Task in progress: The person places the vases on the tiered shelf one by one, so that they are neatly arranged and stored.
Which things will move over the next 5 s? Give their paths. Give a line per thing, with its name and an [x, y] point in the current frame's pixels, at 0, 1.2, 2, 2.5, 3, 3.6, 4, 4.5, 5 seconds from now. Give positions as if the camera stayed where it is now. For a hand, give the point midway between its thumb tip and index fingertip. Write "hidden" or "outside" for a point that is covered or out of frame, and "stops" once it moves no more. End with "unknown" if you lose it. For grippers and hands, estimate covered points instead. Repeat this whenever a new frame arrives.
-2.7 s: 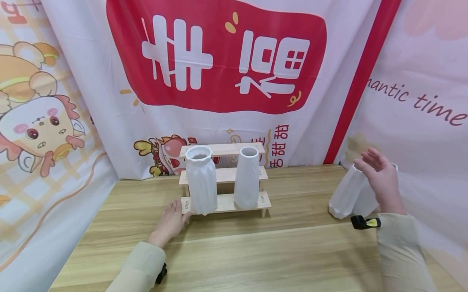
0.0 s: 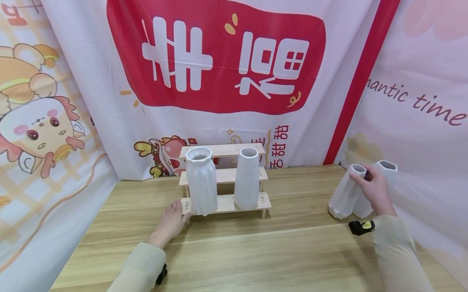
white tapered narrow-mouth vase: [347, 193] [334, 178] [314, 161] [300, 154] [292, 146] [275, 137] [267, 133] [253, 129] [236, 130]
right hand: [350, 169] [336, 153] [315, 136] [298, 128] [289, 119] [272, 110] [263, 105] [248, 101] [229, 102]

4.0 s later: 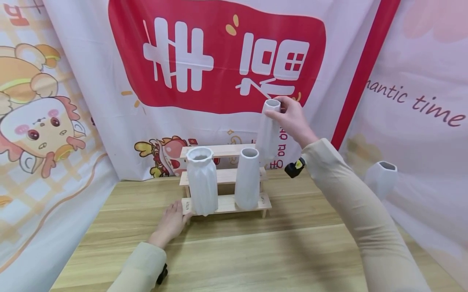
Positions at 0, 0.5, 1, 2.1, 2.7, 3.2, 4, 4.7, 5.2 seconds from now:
white tapered narrow-mouth vase: [268, 133] [254, 129] [237, 130] [212, 140] [205, 142] stops
right hand: [264, 105] [249, 102] [230, 103] [203, 116] [197, 122] [195, 125] [196, 126] [202, 123] [211, 119]

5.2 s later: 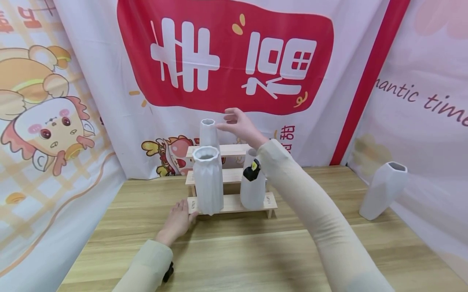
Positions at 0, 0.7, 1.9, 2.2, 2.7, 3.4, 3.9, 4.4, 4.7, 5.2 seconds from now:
right hand: [217, 119] [238, 122] [270, 126] [278, 127] [293, 131] [312, 138] [326, 142] [344, 144] [356, 145] [372, 149]

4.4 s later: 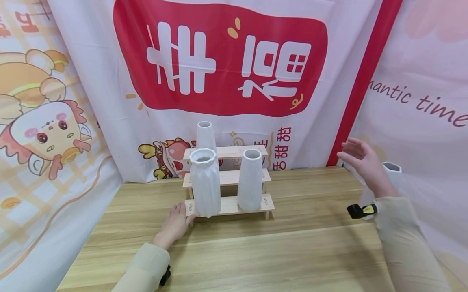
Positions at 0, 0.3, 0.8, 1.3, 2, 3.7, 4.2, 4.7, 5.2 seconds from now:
white faceted vase with angular mouth: [383, 187] [383, 187] [383, 187] [383, 187] [383, 187] [377, 190] [375, 191] [370, 186] [358, 176]
right hand: [339, 145] [350, 145] [367, 149] [383, 153] [391, 161] [383, 170] [377, 170] [370, 164] [357, 155]

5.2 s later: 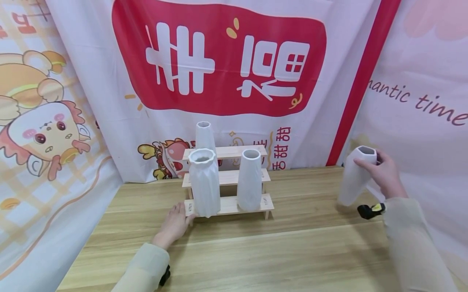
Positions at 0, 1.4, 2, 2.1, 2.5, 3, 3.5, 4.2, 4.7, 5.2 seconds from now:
white faceted vase with angular mouth: [356, 176] [309, 155] [297, 153] [295, 152] [285, 149] [275, 147] [266, 143] [254, 139] [247, 139] [244, 141]
right hand: [356, 154] [307, 133] [293, 129] [291, 128] [282, 125] [271, 123] [261, 123] [249, 123] [242, 125] [239, 127]

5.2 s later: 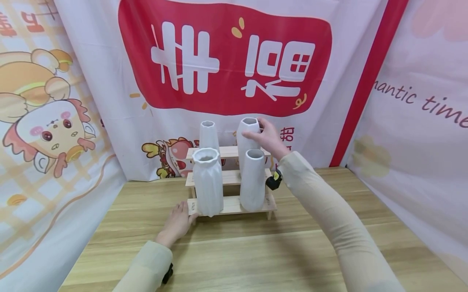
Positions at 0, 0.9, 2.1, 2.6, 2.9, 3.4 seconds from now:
right hand: [243, 126] [244, 126] [258, 129] [268, 134] [273, 138] unknown

